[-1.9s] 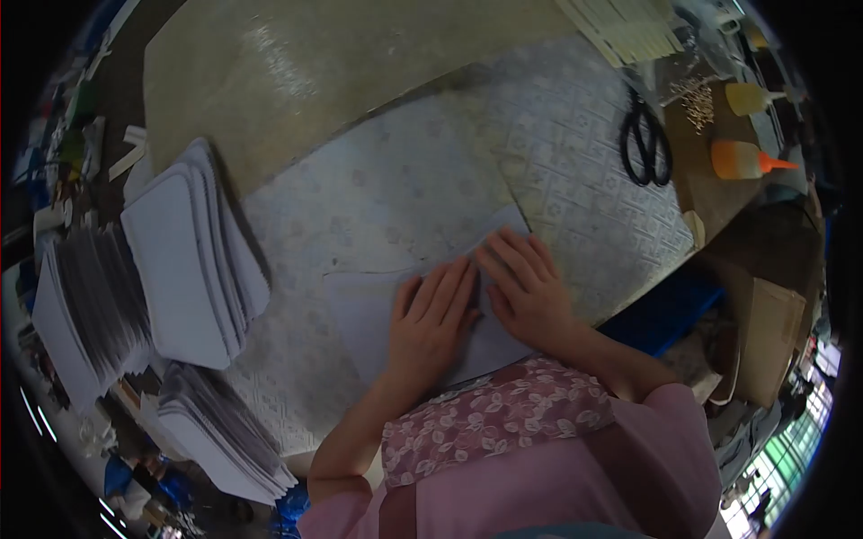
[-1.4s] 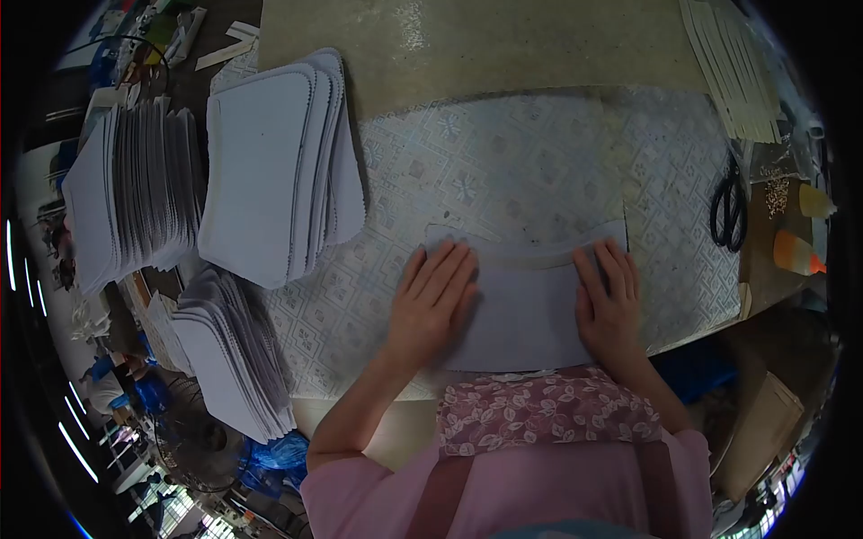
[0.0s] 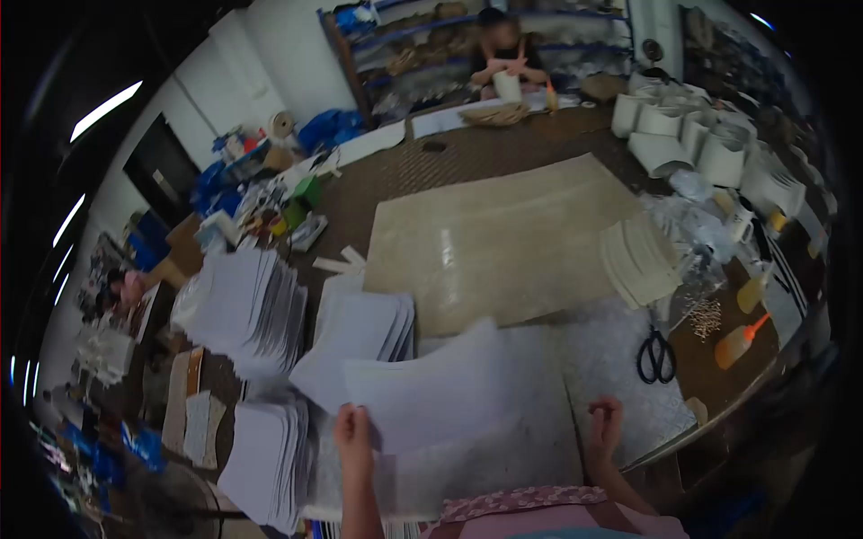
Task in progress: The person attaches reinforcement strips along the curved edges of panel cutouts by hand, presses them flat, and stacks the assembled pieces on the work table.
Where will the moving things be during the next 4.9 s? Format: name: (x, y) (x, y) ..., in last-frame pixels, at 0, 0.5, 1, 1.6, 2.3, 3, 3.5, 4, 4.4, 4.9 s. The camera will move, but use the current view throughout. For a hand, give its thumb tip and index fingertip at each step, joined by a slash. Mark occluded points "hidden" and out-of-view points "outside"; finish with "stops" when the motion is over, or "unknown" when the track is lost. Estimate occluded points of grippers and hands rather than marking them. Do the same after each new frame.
white panel with attached strip: (431, 393) (341, 350) stops
white curved-edge panel: (254, 461) (254, 461) hidden hidden (487, 425) (487, 448) (486, 448) (486, 447) (487, 447) (501, 454)
left hand: (361, 411)/(367, 414) (268, 395)/(257, 385) (331, 335)/(321, 324) (313, 461)/(299, 444) (510, 481)/(511, 476) (511, 482)/(512, 476) (509, 481)/(511, 476) (508, 480)/(510, 475) (507, 481)/(509, 476) (477, 440)/(470, 425)
right hand: (595, 414)/(599, 400) (575, 415)/(573, 418) (581, 414)/(573, 417) (651, 337)/(646, 331) (609, 295)/(605, 295) (610, 300)/(607, 301) (610, 301)/(607, 304) (607, 304)/(605, 309) (610, 307)/(608, 312) (591, 351)/(589, 358)

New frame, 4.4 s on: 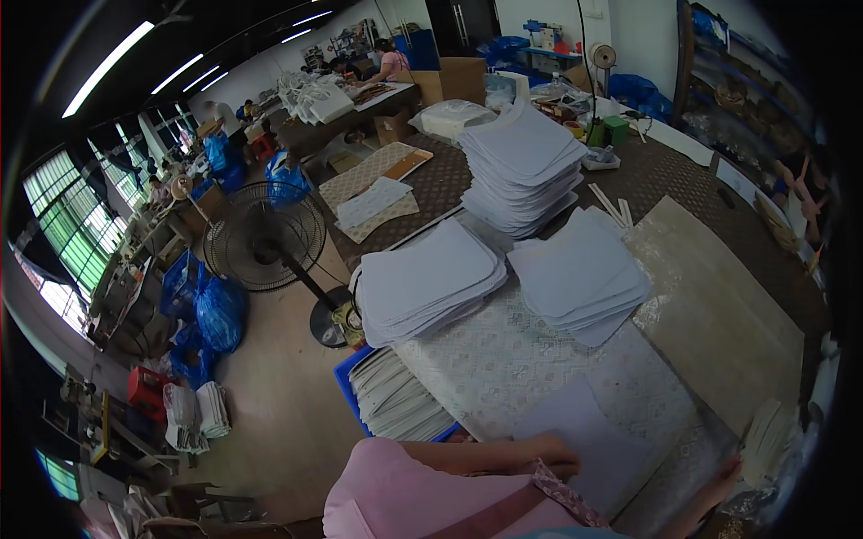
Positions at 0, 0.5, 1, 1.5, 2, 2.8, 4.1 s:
cream curved reinforcement strip: hidden hidden (653, 470) (641, 433) (599, 422) (598, 418) (608, 431)
left hand: (571, 482)/(573, 480) (629, 434)/(643, 420) (635, 472)/(663, 459) (644, 432)/(653, 413) (565, 423)/(574, 410) (567, 417)/(579, 401) (567, 415)/(587, 407)
right hand: (733, 449)/(729, 451) (708, 460)/(702, 463) (668, 478)/(659, 479) (631, 457)/(648, 439) (604, 445)/(612, 430) (601, 436)/(609, 423) (612, 464)/(627, 447)

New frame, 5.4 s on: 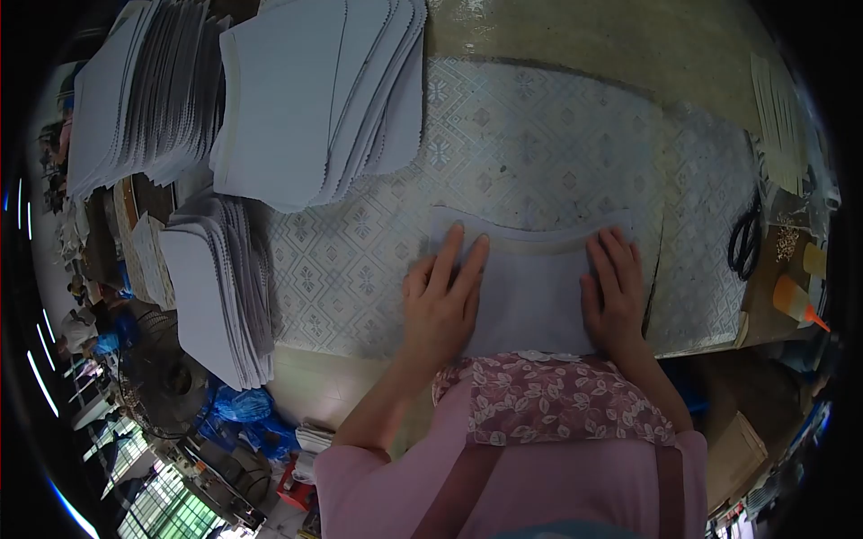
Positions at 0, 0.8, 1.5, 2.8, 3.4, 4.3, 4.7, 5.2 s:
white curved-edge panel: (531, 294) (533, 292) (535, 289) (532, 285) (529, 294) (491, 242) (279, 98) (279, 98)
white curved-edge panel: (202, 307) (202, 307) (202, 307) (202, 307) (202, 307) (202, 307) (200, 323) (189, 282)
cream curved reinforcement strip: (531, 247) (530, 248) (520, 249) (526, 244) (530, 246) (477, 177) (238, 103) (238, 103)
left hand: (472, 279)/(484, 244) (470, 275)/(482, 241) (472, 272)/(482, 237) (554, 293)/(561, 252) (479, 272)/(484, 239) (373, 269)/(384, 260) (209, 294)/(200, 281) (205, 344)/(202, 333)
right hand: (589, 276)/(592, 239) (588, 276)/(593, 239) (589, 278)/(595, 241) (584, 281)/(577, 246) (589, 282)/(575, 245) (650, 295)/(663, 269) (631, 302)/(638, 289) (699, 273)/(706, 258)

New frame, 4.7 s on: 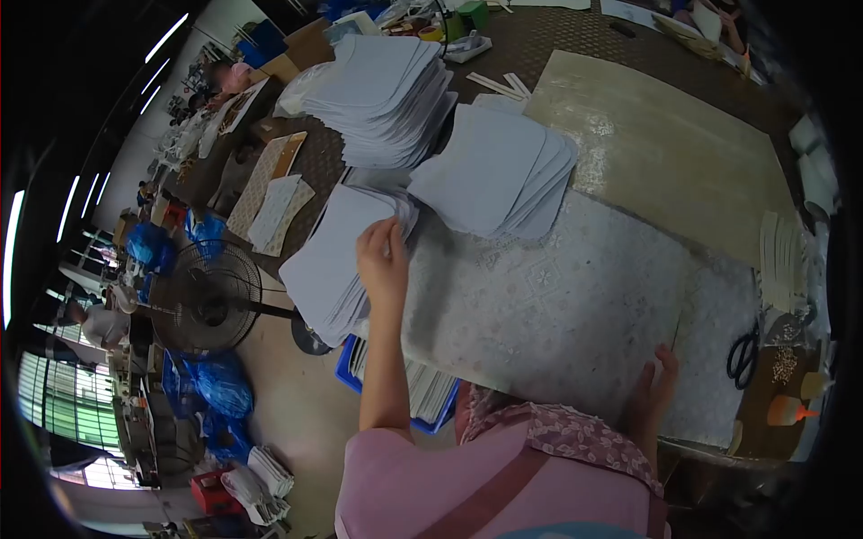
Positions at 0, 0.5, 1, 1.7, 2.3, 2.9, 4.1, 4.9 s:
white curved-edge panel: (328, 259) (345, 228) (578, 340) (591, 342) (582, 352) stops
cream curved reinforcement strip: hidden hidden (761, 265) (765, 261) (661, 342) (607, 304) (584, 314) (596, 317)
left hand: (395, 228)/(390, 219) (359, 256)/(353, 253) (592, 390)/(597, 381) (600, 370)/(604, 361) (640, 347)/(661, 325) (598, 314)/(599, 281) (556, 327)/(558, 305) (554, 324)/(566, 304)
right hand: (650, 364)/(655, 351) (699, 347)/(704, 337) (765, 305)/(760, 299) (766, 294)/(759, 293) (675, 342)/(667, 349) (624, 336)/(632, 313) (599, 333)/(600, 317) (609, 337)/(614, 316)

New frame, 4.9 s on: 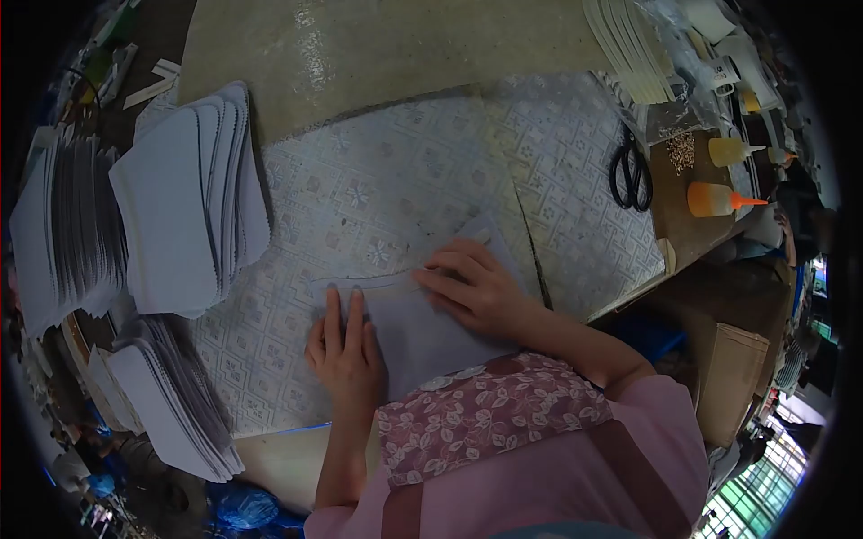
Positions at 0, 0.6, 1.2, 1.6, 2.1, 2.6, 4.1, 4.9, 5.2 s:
white curved-edge panel: (421, 321) (423, 323) (423, 321) (425, 322) (421, 324) (420, 322) (432, 320) (275, 219) (161, 223)
white curved-edge panel: (162, 411) (162, 411) (162, 411) (162, 411) (162, 411) (162, 411) (162, 411) (162, 411) (167, 433)
cream curved reinforcement strip: (402, 284) (413, 281) (403, 282) (404, 283) (409, 282) (404, 285) (405, 283) (194, 246) hidden
left hand: (363, 328)/(356, 296) (363, 327)/(357, 295) (364, 328)/(354, 298) (364, 327)/(352, 298) (363, 324)/(355, 295) (362, 325)/(352, 294) (363, 327)/(353, 301) (188, 356)/(189, 334) (143, 412)/(129, 408)
right hand: (435, 297)/(421, 276) (466, 299)/(459, 256) (467, 293)/(457, 254) (468, 292)/(457, 254) (467, 297)/(458, 254) (467, 294)/(451, 259) (473, 280)/(457, 252) (536, 264)/(555, 226) (525, 251)/(535, 213)

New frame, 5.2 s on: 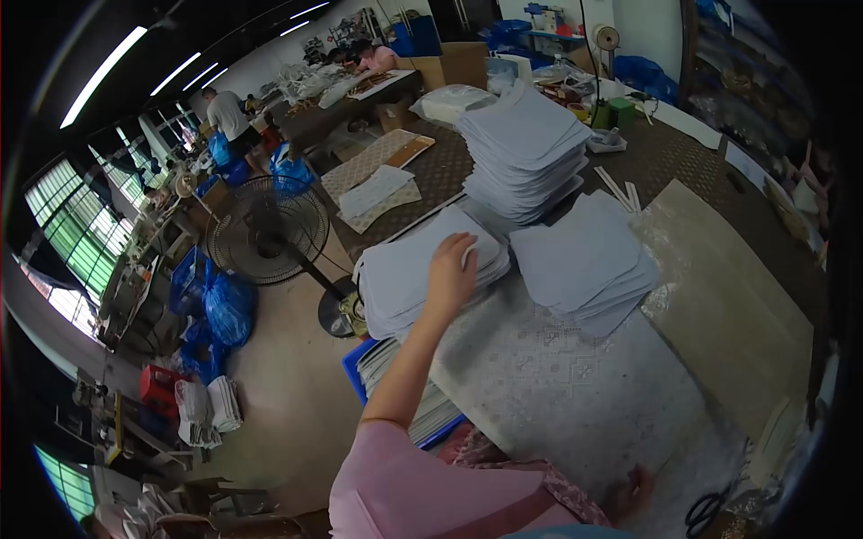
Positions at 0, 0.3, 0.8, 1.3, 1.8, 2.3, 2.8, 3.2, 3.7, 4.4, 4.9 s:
white curved-edge panel: (415, 265) (423, 260) (423, 263) (450, 252) (596, 429) (602, 461) (601, 462) (607, 459) (613, 452) stops
cream curved reinforcement strip: hidden hidden hidden hidden hidden hidden (765, 434) (763, 434) (721, 441) (686, 449) (661, 452)
left hand: (477, 255)/(472, 240) (452, 287)/(443, 270) (448, 287)/(448, 273) (440, 288)/(442, 278) (591, 455)/(606, 445) (614, 462)/(635, 448) (603, 457)/(625, 445) (605, 455)/(624, 444) (663, 441)/(690, 423) (631, 461)/(654, 456) (631, 473)/(651, 464)
right hand: (656, 472)/(676, 461) (656, 467)/(674, 456) (652, 469)/(668, 457) (653, 469)/(665, 457) (636, 466)/(644, 452) (676, 479)/(681, 472) (745, 479)/(741, 473) (747, 473)/(744, 471) (722, 473)/(718, 472) outside outside

